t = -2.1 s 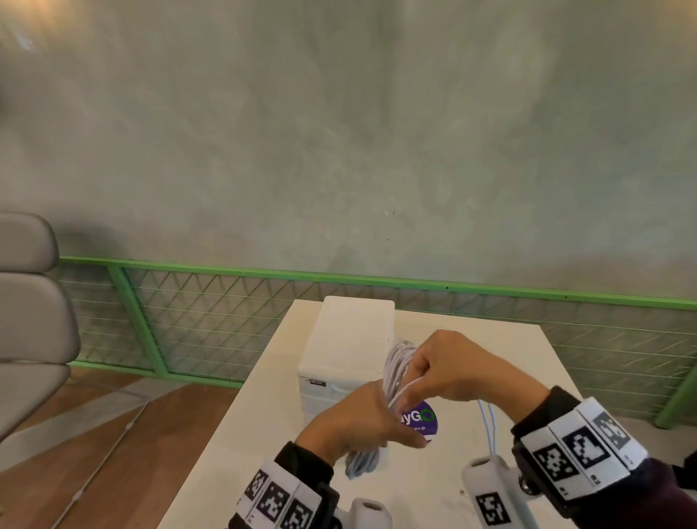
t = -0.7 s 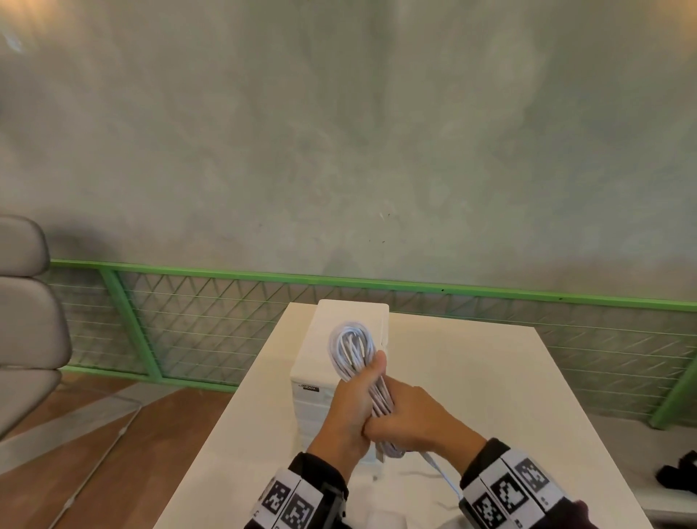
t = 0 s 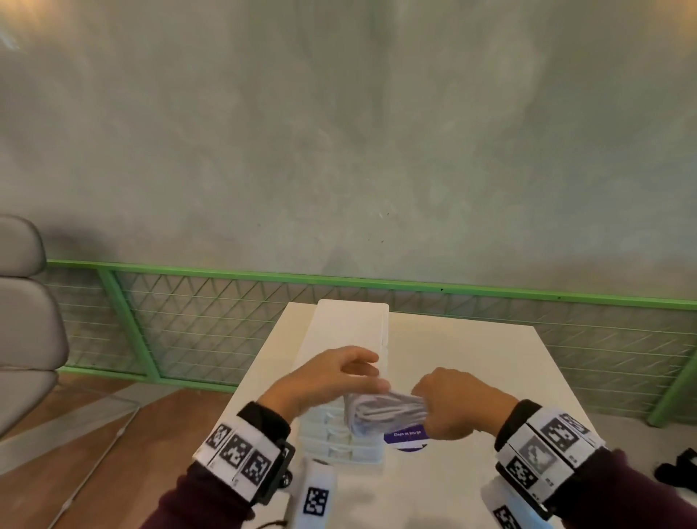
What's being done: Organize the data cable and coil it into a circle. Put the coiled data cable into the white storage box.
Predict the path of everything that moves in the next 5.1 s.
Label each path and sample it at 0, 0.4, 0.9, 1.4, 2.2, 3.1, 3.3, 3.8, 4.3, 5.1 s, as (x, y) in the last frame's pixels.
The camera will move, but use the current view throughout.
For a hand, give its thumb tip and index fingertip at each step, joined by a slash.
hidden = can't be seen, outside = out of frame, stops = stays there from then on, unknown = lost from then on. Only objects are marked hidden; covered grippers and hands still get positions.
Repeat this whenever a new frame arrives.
white data cable: (387, 412) (405, 440) (387, 451) (386, 430) (338, 330) (414, 403) (433, 396) (368, 337) (399, 344) (418, 397)
left hand: (394, 385)/(384, 357) (426, 477)/(409, 475) (436, 445)/(421, 467) (377, 455)/(351, 442) (346, 353)/(331, 350) (410, 411)/(382, 388) (421, 394)/(395, 381) (355, 318)/(374, 347) (404, 355)/(400, 365) (434, 402)/(420, 396)
right hand: (430, 416)/(432, 418) (433, 422)/(435, 418) (425, 428)/(429, 423) (452, 414)/(438, 389) (395, 410)/(397, 435) (402, 308)/(409, 306) (406, 316)/(406, 321) (418, 386)/(410, 386) (470, 367)/(470, 397) (407, 347)/(383, 381)

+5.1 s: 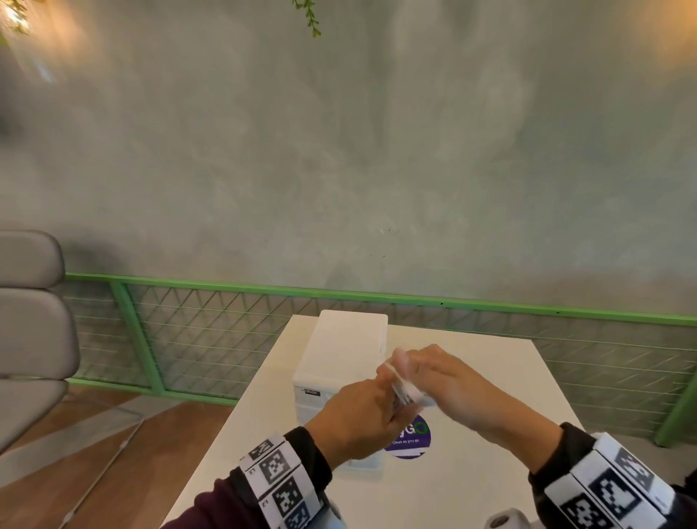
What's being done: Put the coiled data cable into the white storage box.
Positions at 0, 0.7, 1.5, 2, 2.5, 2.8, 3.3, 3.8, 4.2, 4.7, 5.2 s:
white data cable: (407, 393) (419, 376) (395, 356) (393, 361) (403, 345) (391, 346) (389, 360) (397, 364) (393, 366) (403, 367) (404, 368)
left hand: (423, 399)/(412, 396) (409, 363)/(408, 391) (396, 355)/(390, 360) (398, 367)/(387, 348) (411, 360)/(401, 343) (401, 341)/(394, 348) (398, 339)/(400, 334) (393, 342)/(397, 340) (392, 342)/(393, 342) (398, 352)/(396, 348) (393, 357)/(396, 351)
right hand: (394, 343)/(375, 377) (427, 341)/(423, 392) (423, 400)/(427, 411) (402, 387)/(411, 391) (385, 354)/(396, 372) (384, 333)/(408, 325) (397, 344)/(382, 341) (398, 335)/(378, 356) (390, 337)/(372, 357) (396, 337)/(387, 356) (390, 347)/(401, 357)

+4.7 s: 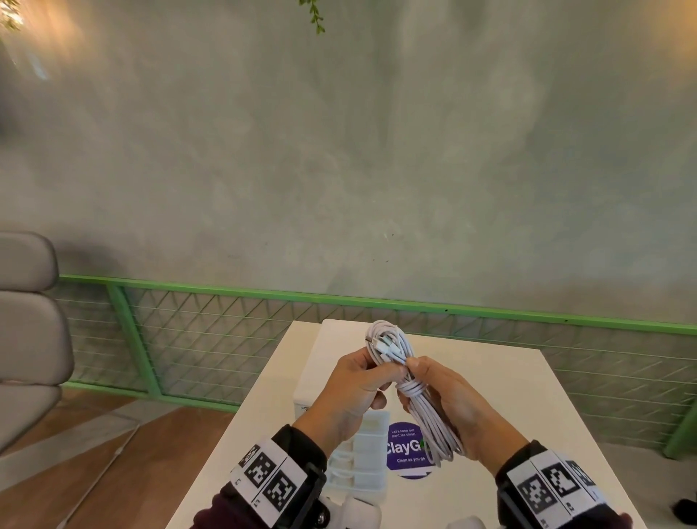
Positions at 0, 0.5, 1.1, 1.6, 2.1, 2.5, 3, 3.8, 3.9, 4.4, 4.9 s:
white data cable: (414, 390) (415, 391) (421, 406) (406, 420) (413, 418) (418, 423) (420, 416) (415, 410) (409, 402) stops
left hand: (408, 374)/(406, 371) (403, 379)/(406, 373) (406, 371)/(413, 377) (406, 381)/(413, 367) (405, 393)/(417, 374) (394, 350)/(396, 387) (395, 361)/(403, 377) (391, 361)/(398, 367) (384, 354)/(392, 361) (390, 349)/(383, 356) (382, 354)/(378, 361)
right hand: (406, 357)/(395, 377) (399, 366)/(411, 379) (404, 371)/(419, 387) (394, 375)/(385, 378) (399, 376)/(401, 367) (396, 379)/(400, 375) (400, 365)/(408, 359) (395, 373)/(397, 350) (395, 390)/(399, 343) (387, 402)/(399, 374) (385, 406)/(388, 381)

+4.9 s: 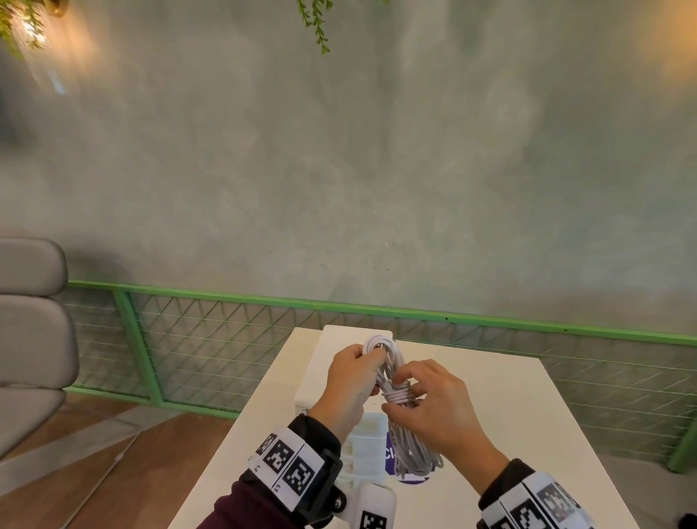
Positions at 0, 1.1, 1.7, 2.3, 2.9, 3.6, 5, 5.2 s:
white data cable: (401, 402) (434, 467) outside outside outside outside outside outside
left hand: (380, 357)/(376, 363) (420, 437)/(425, 438) outside/(436, 523) outside outside outside/(454, 526) outside/(451, 525) outside/(452, 527)
right hand: (383, 406)/(386, 383) (434, 468)/(440, 438) outside outside outside (459, 527)/(460, 528) outside outside

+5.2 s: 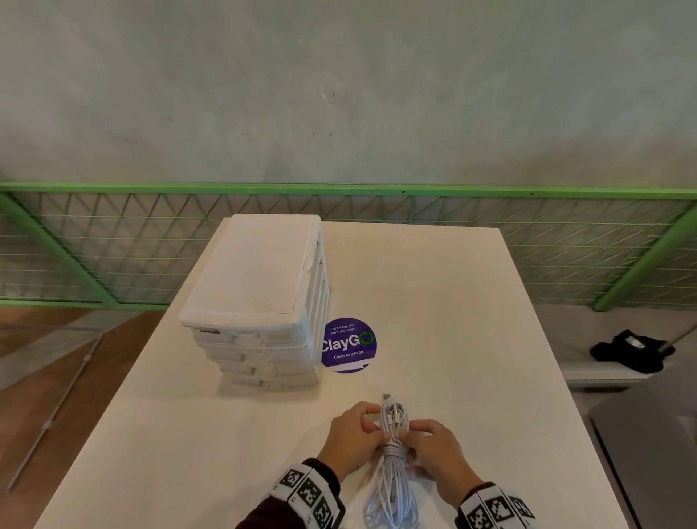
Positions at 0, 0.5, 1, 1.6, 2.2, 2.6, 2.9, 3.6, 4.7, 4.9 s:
white data cable: (393, 462) (390, 465) (390, 465) (390, 465) (390, 465) (390, 465) (390, 465) (264, 456) (196, 453) (196, 453)
translucent plastic drawer: (271, 378) (271, 378) (271, 378) (275, 380) (263, 416) (254, 426) (244, 457) (232, 464) (241, 455) (252, 434)
left hand: (387, 434)/(385, 411) (351, 411)/(351, 404) (188, 353)/(190, 324) (221, 318)/(212, 318) (217, 317)/(212, 321) (220, 316)/(210, 321) (226, 318)/(209, 325) (223, 320)/(222, 306) (261, 337)/(263, 280) (260, 331)/(262, 280)
right hand: (400, 433)/(405, 434) (400, 402)/(399, 401) (262, 416)/(263, 383) (275, 413)/(273, 377) (258, 473)/(261, 445) (274, 454)/(277, 457) (251, 517)/(258, 492) (275, 457)/(280, 403) outside/(306, 416) (260, 487)/(320, 392)

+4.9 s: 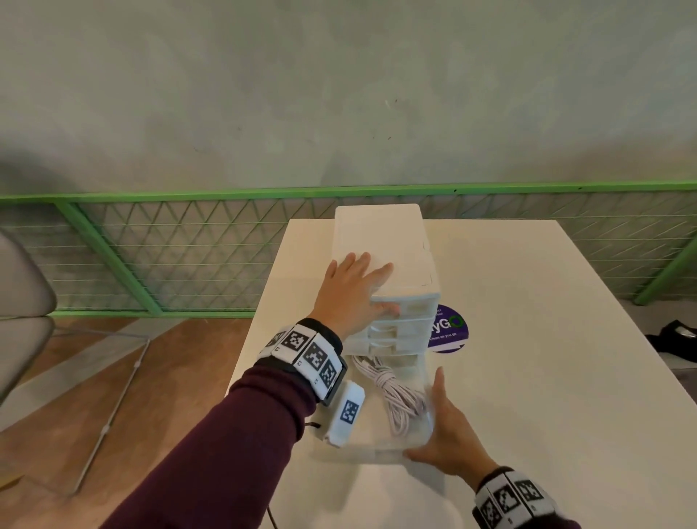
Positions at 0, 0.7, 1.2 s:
translucent plastic drawer: (383, 406) (382, 380) (390, 362)
right hand: (401, 454)/(441, 365) (392, 406)/(416, 332) (400, 365)/(413, 343)

